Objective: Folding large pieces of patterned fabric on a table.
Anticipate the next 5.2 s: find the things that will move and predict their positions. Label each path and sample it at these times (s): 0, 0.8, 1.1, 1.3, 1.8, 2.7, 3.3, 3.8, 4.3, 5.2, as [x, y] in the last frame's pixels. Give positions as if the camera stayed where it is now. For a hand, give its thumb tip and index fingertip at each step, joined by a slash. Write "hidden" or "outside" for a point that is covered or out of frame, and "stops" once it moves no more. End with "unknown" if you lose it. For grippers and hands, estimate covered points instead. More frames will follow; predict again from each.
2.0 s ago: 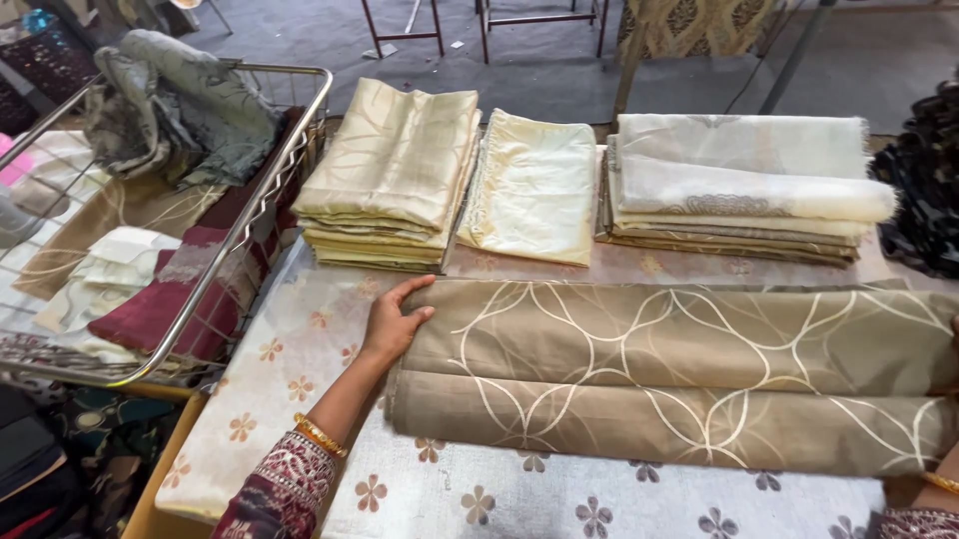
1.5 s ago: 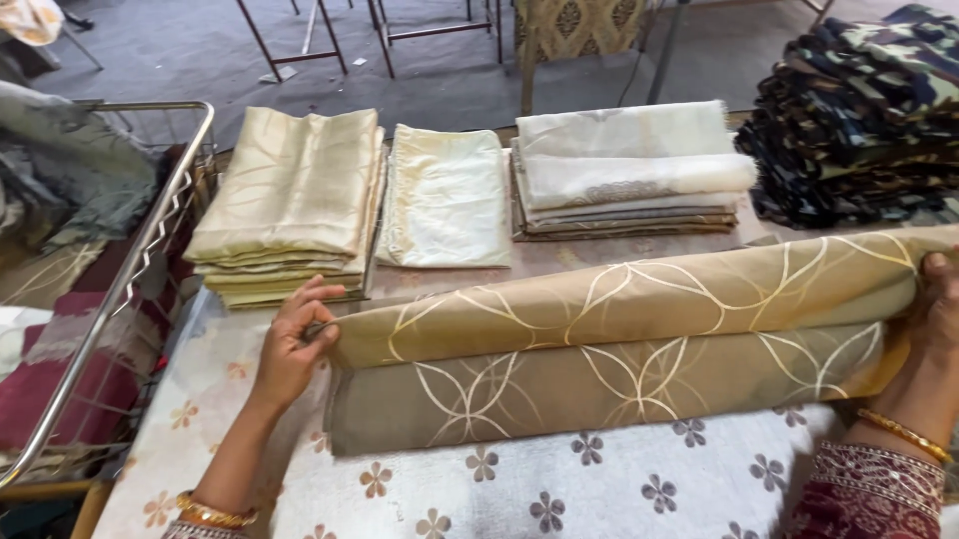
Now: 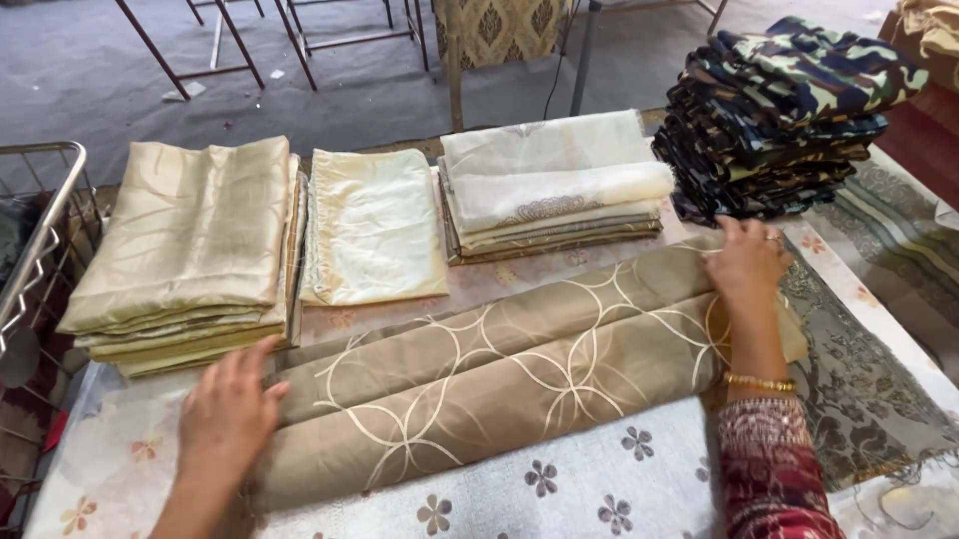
tan fabric with cream circle pattern: [509, 367] [529, 365] [503, 356] [508, 360] [502, 363] [513, 363] [521, 366] [515, 370] [504, 371] [458, 384]
left hand: [291, 386]/[281, 341] [389, 395]/[374, 346] [443, 385]/[442, 340] [465, 400]/[460, 349] [413, 388]/[399, 338] [477, 360]/[462, 317] [476, 362]/[465, 320] [649, 355]/[645, 305] [626, 346]/[626, 310] [483, 398]/[485, 374]
right hand: [686, 255]/[704, 223] [655, 304]/[664, 269] [542, 348]/[527, 314] [515, 369]/[506, 322] [692, 286]/[716, 255] [727, 290]/[744, 287] [744, 291]/[757, 297] [731, 304]/[753, 303] [731, 322]/[740, 306] [446, 382]/[456, 339]

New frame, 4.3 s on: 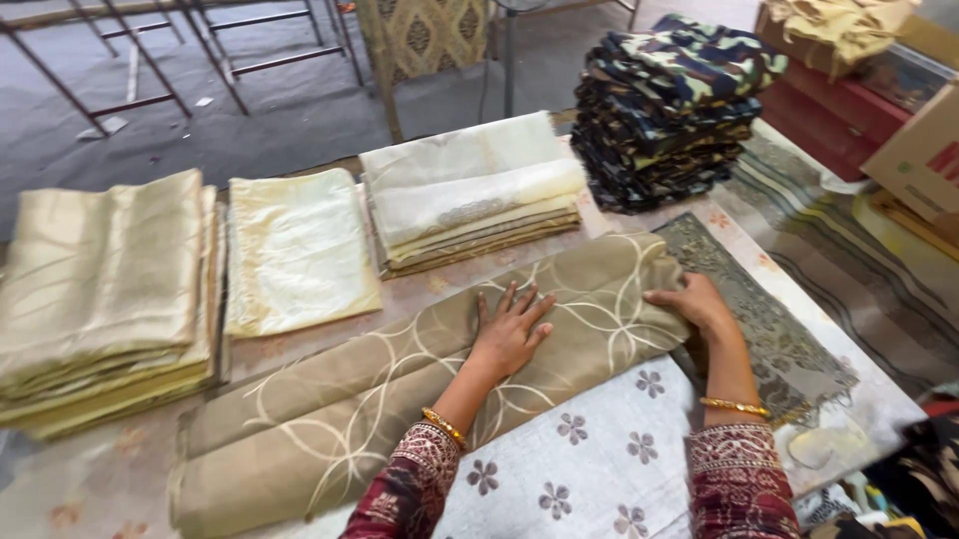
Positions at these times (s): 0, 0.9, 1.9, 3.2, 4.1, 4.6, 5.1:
tan fabric with cream circle pattern: [442, 374] [388, 393] [334, 427] [344, 428] [331, 436] [334, 436] [361, 429]
left hand: [550, 334]/[548, 300] [422, 403]/[423, 380] [253, 436]/[205, 385] [338, 464]/[322, 406] [337, 467]/[318, 410] [333, 461]/[315, 406] [328, 453]/[313, 396]
right hand: [645, 299]/[654, 284] [360, 392]/[367, 349] [344, 435]/[341, 364] [461, 379]/[467, 329] [485, 460]/[438, 425] [353, 440]/[335, 384] [421, 374]/[429, 335]

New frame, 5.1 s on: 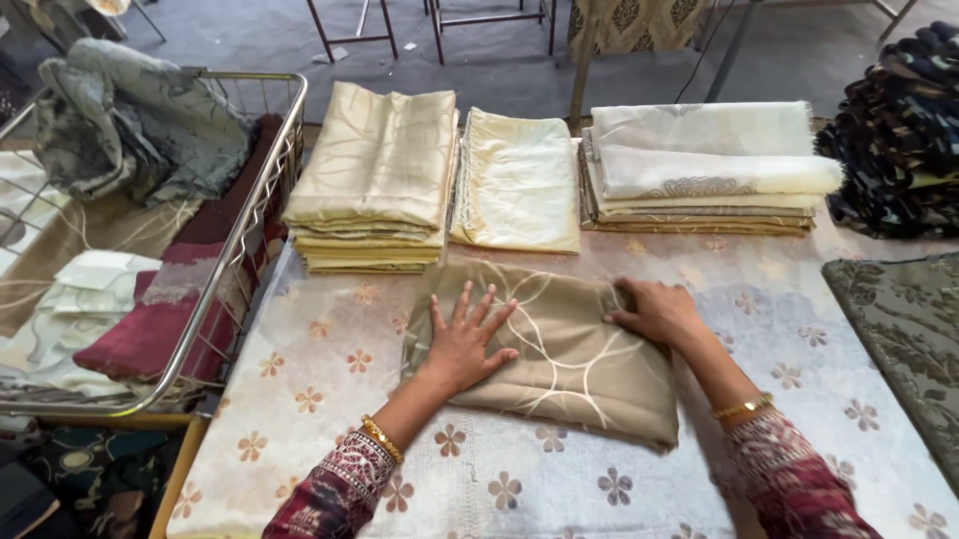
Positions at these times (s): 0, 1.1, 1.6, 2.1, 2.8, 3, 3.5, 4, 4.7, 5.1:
tan fabric with cream circle pattern: [542, 347] [608, 357] [616, 355] [613, 371] [613, 369] [609, 373] [626, 369] [617, 380] stops
left hand: [520, 355]/[516, 303] [533, 308]/[520, 269] [561, 384]/[557, 369] [556, 416]/[558, 423] [644, 248]/[636, 237] [650, 256]/[635, 240] [643, 247]/[631, 247] [651, 263]/[634, 254] [566, 240]/[558, 236] [628, 343]/[638, 306]
right hand: [607, 320]/[620, 289] [662, 370]/[682, 333] [678, 390]/[701, 346] [678, 415]/[685, 369] [644, 315]/[649, 301] [667, 300]/[662, 288] [669, 318]/[672, 299] [671, 331]/[669, 304] [619, 369]/[613, 321] [616, 371]/[613, 323]

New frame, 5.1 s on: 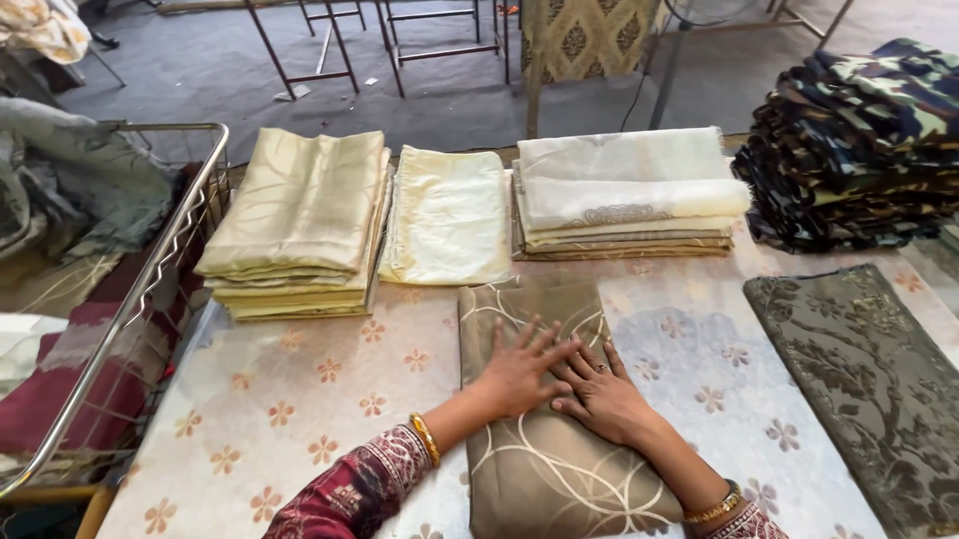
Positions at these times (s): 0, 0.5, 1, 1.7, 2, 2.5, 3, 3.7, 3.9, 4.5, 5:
tan fabric with cream circle pattern: [554, 412] [557, 412] [560, 405] [511, 374] [513, 370] [516, 374] [479, 366] [644, 324] [595, 318] [574, 351] [609, 348]
left hand: [564, 377]/[572, 338] [501, 338]/[480, 296] [495, 373]/[480, 342] [589, 349]/[586, 301] [627, 419]/[614, 328] [564, 337]/[569, 334] [406, 280]/[408, 284] [356, 303]/[352, 258] [387, 285]/[355, 249] [347, 468]/[397, 424] [503, 389]/[514, 321]
right hand: [555, 407]/[550, 357] [559, 401]/[554, 351] [595, 366]/[614, 314] [655, 343]/[654, 323] [640, 347]/[638, 323] [622, 354]/[639, 314] [593, 385]/[598, 338] outside [881, 267]/[934, 254] [645, 380]/[618, 373] [678, 461]/[643, 438]

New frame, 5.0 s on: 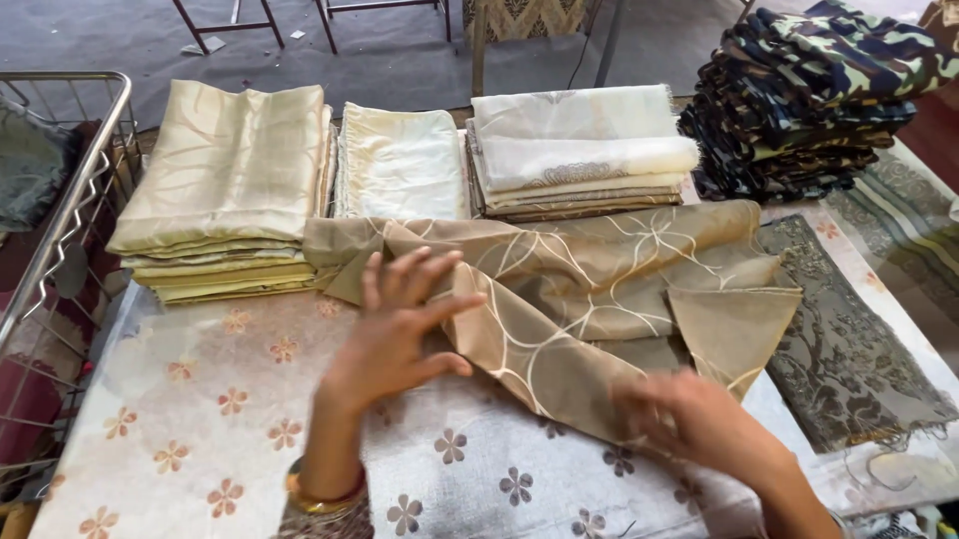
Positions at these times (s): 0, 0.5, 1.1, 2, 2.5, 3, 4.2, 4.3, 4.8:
tan fabric with cream circle pattern: [577, 314] [590, 310] [557, 357] [539, 362] [529, 364] [539, 346] [537, 338] [527, 340] [510, 336]
left hand: [476, 364]/[483, 294] [480, 336]/[513, 315] [451, 410]/[454, 409] [350, 351]/[360, 306] [359, 312]/[349, 301] [362, 265]/[357, 258] [478, 316]/[474, 299] [475, 324]/[477, 300] [287, 267]/[275, 268]
right hand: [643, 417]/[610, 398] [520, 426]/[509, 418] [607, 325]/[591, 291] [672, 281]/[660, 262] [696, 286]/[688, 263] [706, 262]/[731, 235] [509, 298]/[506, 291] [504, 303]/[499, 291] [639, 286]/[640, 265]

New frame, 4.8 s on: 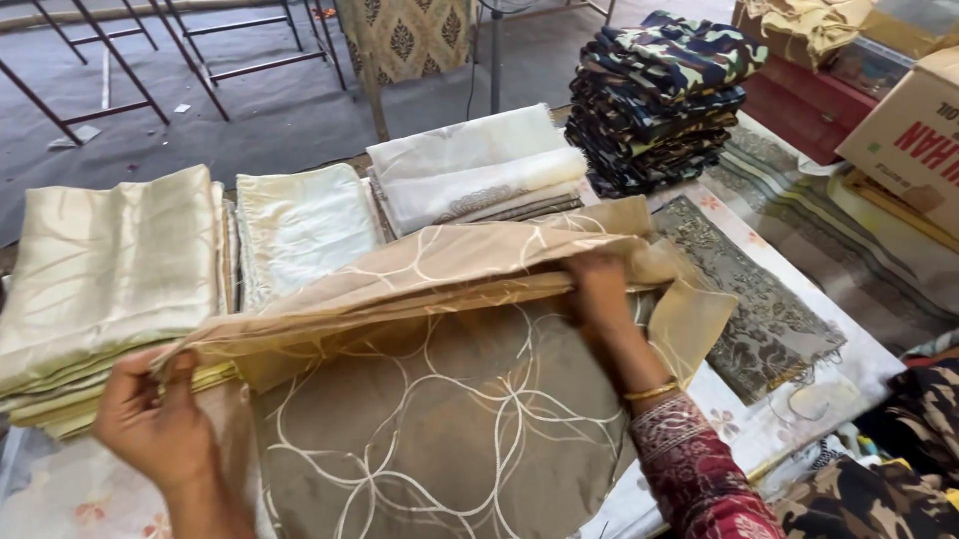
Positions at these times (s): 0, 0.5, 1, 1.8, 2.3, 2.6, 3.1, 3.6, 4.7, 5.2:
tan fabric with cream circle pattern: [450, 367] [475, 360] [481, 355] [476, 350] [492, 340] [493, 337] [504, 334] [509, 352] [427, 350] hidden
left hand: [195, 355]/[181, 359] [174, 382]/[164, 388] [174, 386]/[165, 386] [600, 364]/[608, 330] [638, 313]/[650, 278] [639, 302]/[641, 291] [636, 281]/[639, 273] [523, 251]/[523, 241] outside unknown
right hand: [565, 287]/[561, 267] [690, 272]/[686, 253] [694, 275]/[692, 255] [642, 279]/[638, 264] [661, 268]/[660, 262] [660, 265]/[661, 261] [658, 290]/[646, 269] [632, 279]/[636, 259] [781, 177]/[812, 149] [830, 143]/[816, 140]

